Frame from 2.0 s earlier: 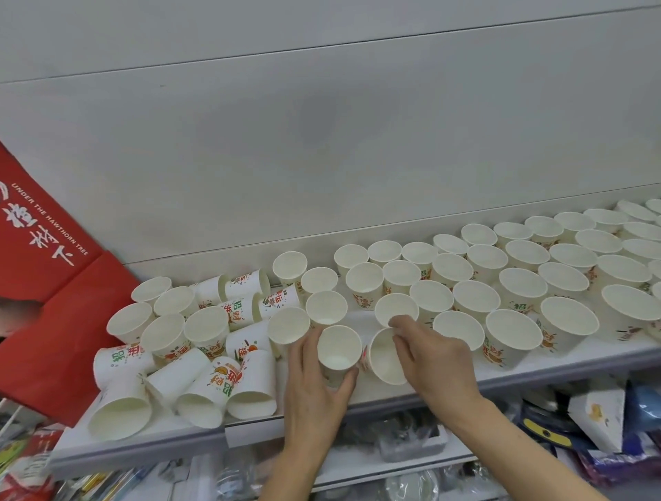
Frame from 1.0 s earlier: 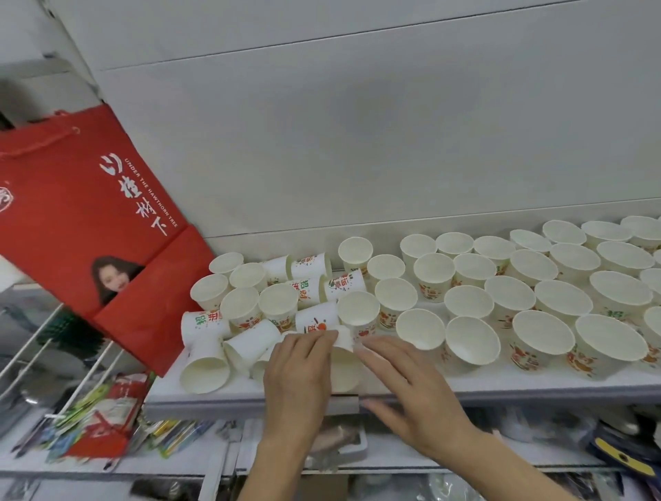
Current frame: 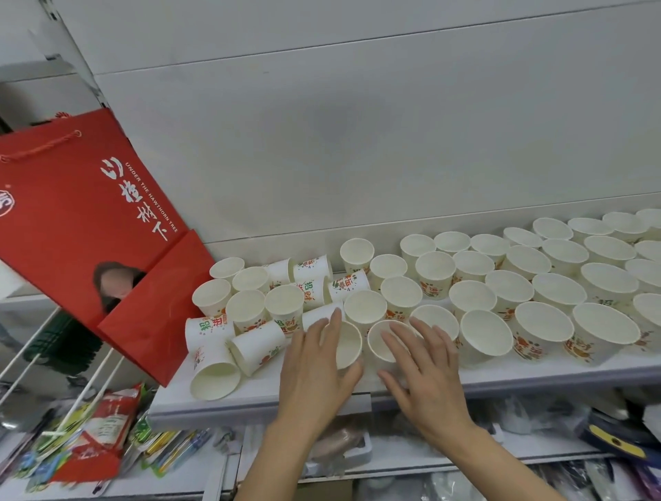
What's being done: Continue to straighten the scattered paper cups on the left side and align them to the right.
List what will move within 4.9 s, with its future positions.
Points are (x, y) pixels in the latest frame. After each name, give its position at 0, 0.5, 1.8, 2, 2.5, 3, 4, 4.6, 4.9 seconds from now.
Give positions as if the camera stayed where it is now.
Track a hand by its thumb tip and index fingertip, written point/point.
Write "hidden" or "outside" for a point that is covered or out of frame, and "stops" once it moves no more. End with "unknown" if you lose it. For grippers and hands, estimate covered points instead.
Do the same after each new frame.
white printed paper cup: (389, 344) (446, 315) (446, 315) (446, 315) (446, 315) (446, 315) hidden hidden hidden
white printed paper cup: (344, 346) (353, 338) (363, 344) stops
white printed paper cup: (257, 346) (257, 346) (257, 346) (257, 346) (257, 346) (257, 346) (261, 349) (284, 351) (284, 351)
white printed paper cup: (215, 373) (215, 373) (215, 373) (215, 373) (215, 373) (215, 373) (205, 363) hidden hidden
white printed paper cup: (209, 332) (209, 332) (209, 332) (209, 332) (209, 332) (209, 332) (209, 332) (224, 311) (225, 317)
white printed paper cup: (322, 315) (336, 309) (320, 320) (320, 320) (313, 310) (325, 307) (321, 304) (310, 303) (328, 307)
white printed paper cup: (349, 285) (349, 285) (339, 284) (344, 270) (329, 272) stops
white printed paper cup: (247, 310) (247, 310) (239, 307) (242, 306) (268, 330) (325, 349) (327, 342) stops
left hand: (366, 353)/(337, 302) (339, 316)/(343, 289) (300, 318)/(303, 298) (295, 315)/(304, 301) (272, 353)/(273, 347) (316, 376)/(312, 351) (199, 327)/(192, 341) (233, 334)/(234, 326) (243, 333)/(241, 328)
right hand: (382, 365)/(387, 331) (354, 359)/(353, 320) (350, 272)/(368, 270) (356, 268)/(358, 271) (313, 328)/(310, 310) (341, 301)/(320, 287) (261, 374)/(267, 326) (290, 310)/(300, 288) (302, 276)/(319, 269)

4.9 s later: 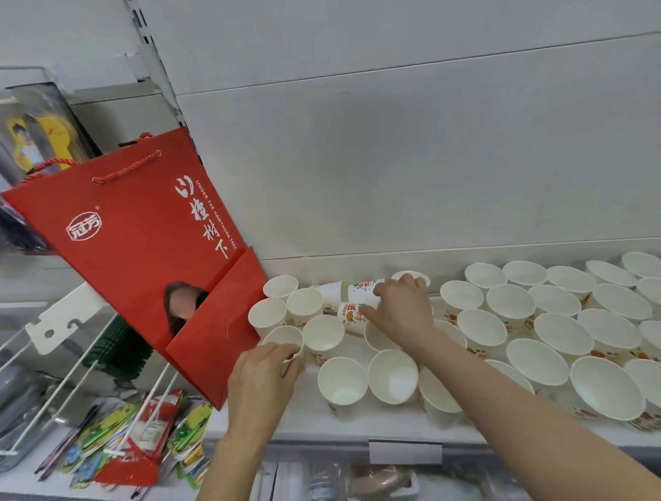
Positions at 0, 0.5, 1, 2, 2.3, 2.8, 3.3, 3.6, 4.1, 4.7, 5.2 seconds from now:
white printed paper cup: (354, 316) (353, 317) (369, 284) (474, 265) (447, 265) (372, 300) (374, 318) stops
white printed paper cup: (365, 291) (365, 291) (377, 288) (401, 281) (399, 282) (391, 283) stops
white printed paper cup: (329, 294) (338, 290) (335, 286) (343, 289) stops
left hand: (300, 360)/(299, 355) (335, 286)/(349, 274) (335, 291)/(339, 287) (408, 294)/(401, 260) (402, 302)/(389, 275) (300, 315)/(290, 292) (333, 366)/(302, 326) (399, 388)/(374, 327) (511, 426)/(478, 344) (583, 422)/(525, 345) (284, 313)/(272, 296)
right hand: (362, 303)/(378, 295) (361, 323)/(367, 300) (370, 298)/(376, 272) (458, 274)/(477, 237) (432, 274)/(446, 235) (359, 313)/(361, 277) (378, 411)/(382, 357) (407, 414)/(411, 348) (537, 409)/(529, 347) (587, 405)/(572, 355) (467, 350)/(456, 316)

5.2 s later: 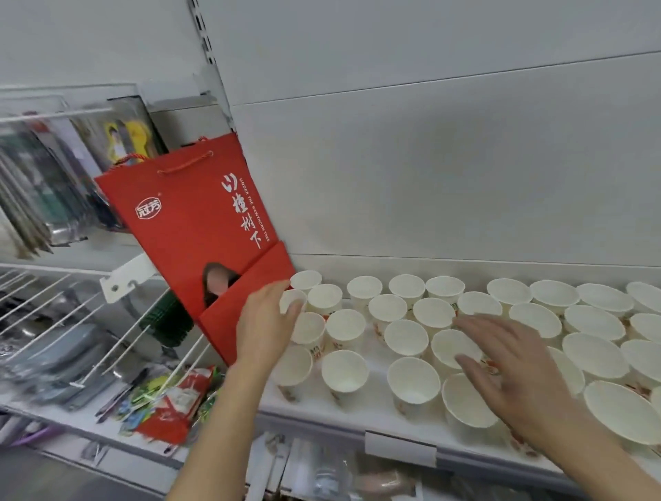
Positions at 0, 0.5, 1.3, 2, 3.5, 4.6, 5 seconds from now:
white printed paper cup: (308, 332) (308, 332) (308, 332) (308, 332) (308, 332) (316, 320) (318, 314)
white printed paper cup: (346, 329) (346, 329) (346, 329) (346, 329) (346, 329) (346, 322) (348, 315)
white printed paper cup: (292, 303) (293, 302) (290, 314) (287, 325) (285, 313) (277, 303) (277, 303)
left hand: (299, 301)/(291, 285) (294, 302)/(291, 315) (332, 295)/(335, 297) (305, 289)/(305, 290) (284, 289)/(293, 283) (317, 321)/(317, 316) (319, 316)/(321, 312)
right hand: (461, 354)/(457, 322) (364, 289)/(350, 284) (376, 293)/(380, 302) (365, 295)/(365, 297) (365, 297)/(360, 287) (344, 329)/(343, 319) (352, 319)/(350, 319)

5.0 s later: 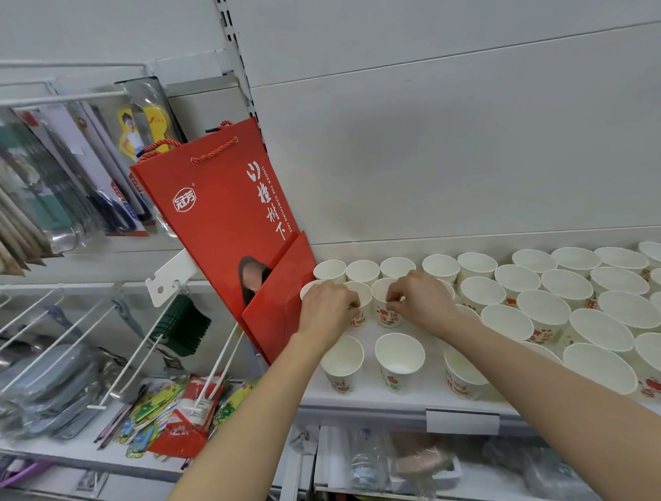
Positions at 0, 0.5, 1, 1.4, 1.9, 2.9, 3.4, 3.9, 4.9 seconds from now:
white printed paper cup: (400, 359) (396, 358) (369, 336) (364, 333) (362, 331) (369, 331) (364, 333) (362, 333) (357, 335)
white printed paper cup: (342, 362) (341, 359) (330, 330) (328, 331) (325, 331) (325, 332) (326, 333) (321, 331) (313, 326)
white printed paper cup: (466, 371) hidden hidden hidden hidden (458, 368) (406, 333) (401, 329) (399, 326)
left hand: (359, 304)/(358, 300) (349, 392)/(342, 367) (332, 342)/(327, 339) (320, 332)/(323, 332) (314, 299)/(316, 292) (364, 341)/(364, 332) (311, 328)/(315, 330) (359, 344)/(356, 333) (409, 303)/(400, 278)
right hand: (391, 303)/(389, 304) (399, 376)/(401, 358) (374, 343)/(370, 339) (373, 337)/(368, 336) (375, 333)/(370, 334) (462, 396)/(472, 393) (417, 337)/(413, 335) (412, 342)/(411, 338) (467, 305)/(469, 306)

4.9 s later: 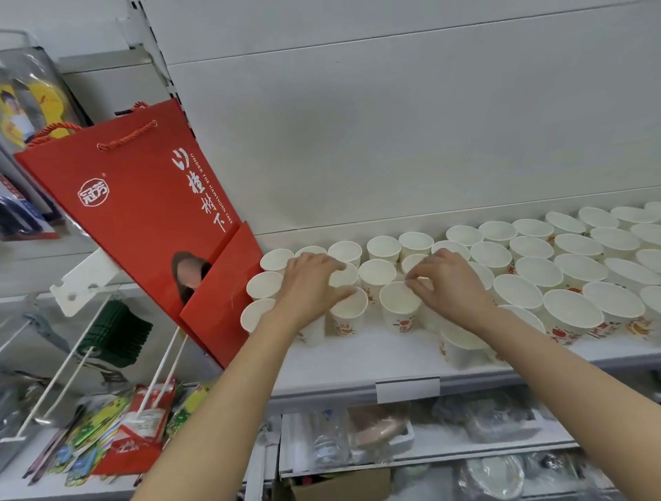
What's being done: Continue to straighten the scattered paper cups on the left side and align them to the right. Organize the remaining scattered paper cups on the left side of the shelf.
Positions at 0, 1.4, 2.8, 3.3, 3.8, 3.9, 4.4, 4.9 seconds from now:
white printed paper cup: (462, 342) (462, 342) (462, 342) (464, 339) (390, 344) (366, 346) (358, 348) (355, 345)
white printed paper cup: (400, 305) (265, 363) (260, 357) stops
white printed paper cup: hidden (323, 350) (305, 355) stops
left hand: (355, 285)/(346, 261) (257, 371)/(256, 370) (269, 370)/(267, 355) (312, 363)/(306, 360) (288, 368)/(283, 345) (283, 370)/(280, 344) (280, 366)/(276, 341) (278, 364)/(274, 338)
right hand: (408, 281)/(410, 282) (329, 353)/(330, 353) (305, 369)/(304, 359) (471, 355)/(474, 344) (402, 358)/(403, 354) (378, 358)/(380, 355) (346, 369)/(354, 348) (356, 354)/(354, 341)

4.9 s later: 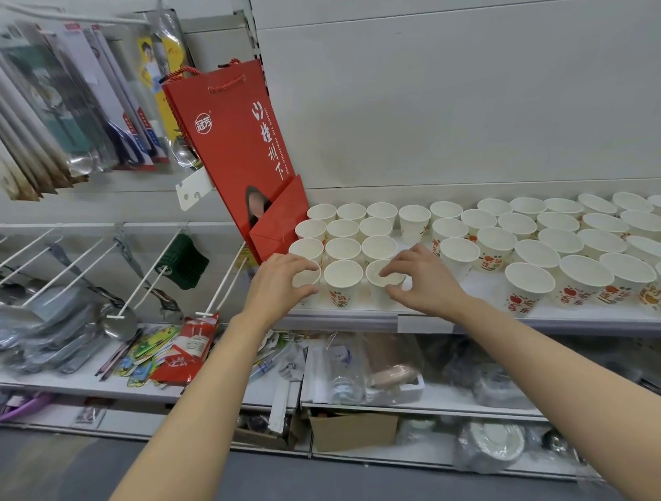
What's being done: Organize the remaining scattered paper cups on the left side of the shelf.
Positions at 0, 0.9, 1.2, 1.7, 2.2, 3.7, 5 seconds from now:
white printed paper cup: (414, 221) (414, 221) (414, 221) (414, 221) (414, 221) (422, 217) (427, 207)
left hand: (319, 285)/(317, 266) (336, 288)/(334, 275) (329, 269)/(311, 241) (329, 269)/(314, 247) (388, 231)/(386, 209) (419, 218)/(418, 215) (433, 242)/(434, 239)
right hand: (384, 283)/(383, 275) (379, 281)/(379, 280) (380, 287)/(381, 286) (372, 289)/(376, 286) (451, 234)/(449, 234) (455, 213)/(453, 217) (488, 256)/(492, 248)

